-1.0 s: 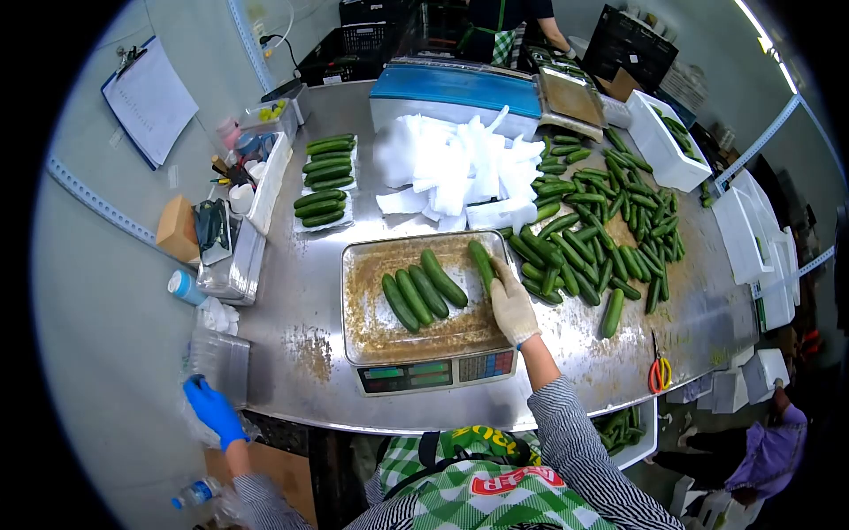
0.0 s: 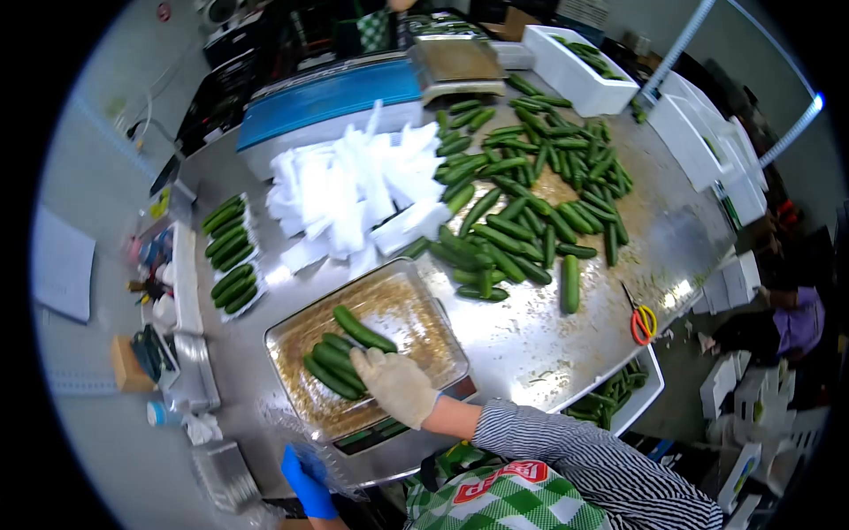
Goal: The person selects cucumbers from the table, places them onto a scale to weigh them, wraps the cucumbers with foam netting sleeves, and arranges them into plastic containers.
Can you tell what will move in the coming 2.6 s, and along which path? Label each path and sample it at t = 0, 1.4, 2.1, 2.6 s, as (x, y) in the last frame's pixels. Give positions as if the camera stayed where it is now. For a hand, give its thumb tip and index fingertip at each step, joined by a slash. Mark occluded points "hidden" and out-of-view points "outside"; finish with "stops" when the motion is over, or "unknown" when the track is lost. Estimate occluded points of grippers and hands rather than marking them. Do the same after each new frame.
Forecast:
clear plastic container: (322, 466) (504, 369) (495, 418) (506, 436)
large green cucumber: (459, 257) (494, 270) (378, 315) (378, 315)
dark green cucumber: (350, 351) (433, 257) stops
green cucumber: (501, 261) (501, 261) (501, 261) (494, 236)
left hand: (283, 447)/(298, 456) (464, 354)/(475, 362) (456, 389)/(471, 392) (463, 422)/(480, 428)
right hand: (375, 376)/(361, 349) (529, 264)/(504, 273) (456, 256)/(453, 249) (502, 226)/(492, 231)

